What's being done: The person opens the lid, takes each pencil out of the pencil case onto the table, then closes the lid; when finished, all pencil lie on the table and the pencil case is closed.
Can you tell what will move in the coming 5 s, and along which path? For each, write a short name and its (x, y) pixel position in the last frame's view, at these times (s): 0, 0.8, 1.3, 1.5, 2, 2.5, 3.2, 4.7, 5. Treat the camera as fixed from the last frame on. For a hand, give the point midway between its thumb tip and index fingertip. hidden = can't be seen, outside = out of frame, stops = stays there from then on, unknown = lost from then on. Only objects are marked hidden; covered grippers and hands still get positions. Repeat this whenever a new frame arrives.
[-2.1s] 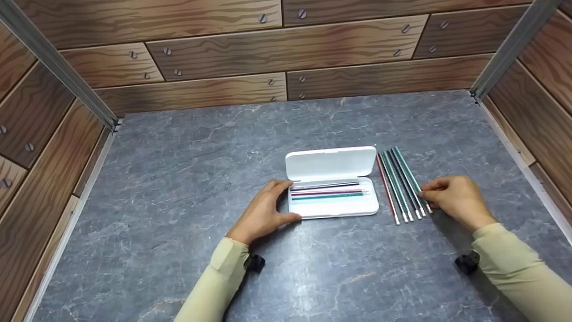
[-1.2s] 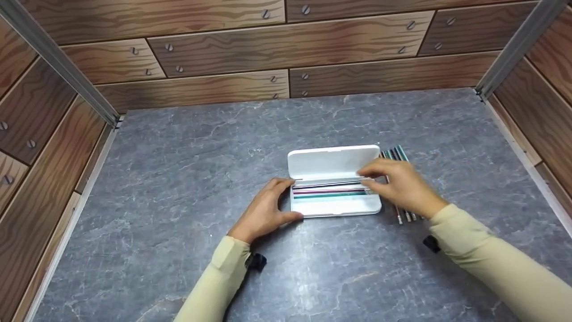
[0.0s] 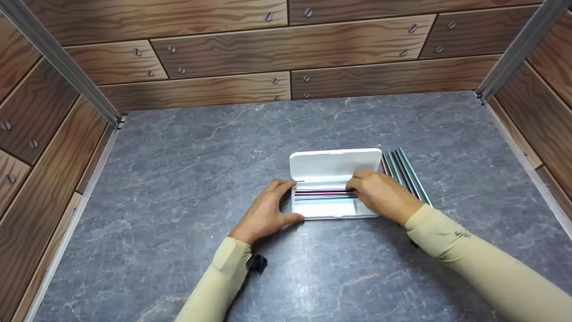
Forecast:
black pencil: (332, 191) (332, 189) (360, 166) (385, 155) (426, 172) (423, 180) stops
right hand: (357, 195) (358, 195) (383, 183) (402, 177) (434, 190) (431, 195) (427, 180) (356, 199) (357, 198)

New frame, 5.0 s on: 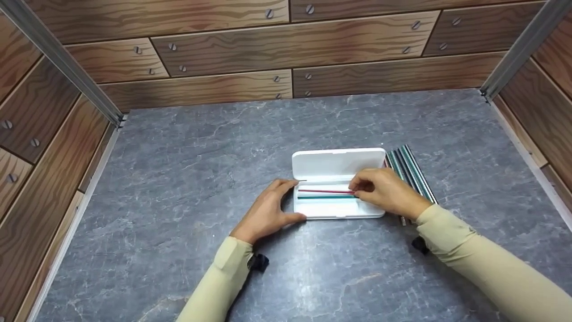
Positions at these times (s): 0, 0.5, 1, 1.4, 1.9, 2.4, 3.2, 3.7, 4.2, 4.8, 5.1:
red pencil: (335, 191) (355, 171) (423, 159) (434, 173) (432, 179) stops
teal pencil: (335, 198) (335, 198) (335, 198) (335, 198) (335, 198) (335, 198) (335, 198) (336, 197) (336, 197) (336, 188) (358, 170)
right hand: (359, 196) (380, 184) (433, 176) (440, 185) (436, 189) (437, 188) (360, 191) (354, 200) (355, 201) (359, 193) (383, 182)

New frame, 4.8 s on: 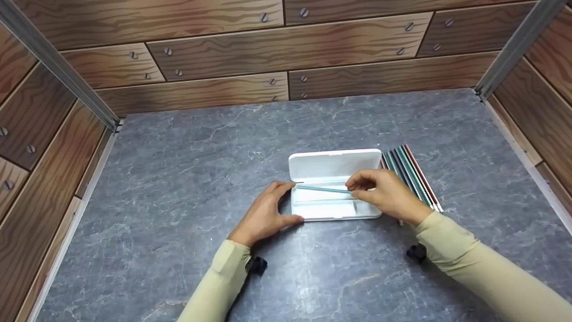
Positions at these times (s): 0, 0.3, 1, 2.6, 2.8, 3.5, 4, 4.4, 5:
teal pencil: (333, 190) (354, 170) (435, 163) (429, 177) stops
right hand: (356, 194) (379, 182) (446, 175) (434, 183) (434, 181) (360, 189) (349, 203) stops

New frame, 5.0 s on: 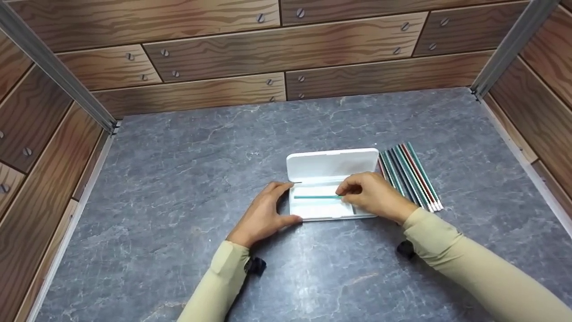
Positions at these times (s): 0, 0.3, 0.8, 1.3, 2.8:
teal pencil: (331, 197) (333, 185) (409, 156) (435, 171) hidden
right hand: (347, 201) (351, 191) (415, 168) (440, 177) (388, 151)

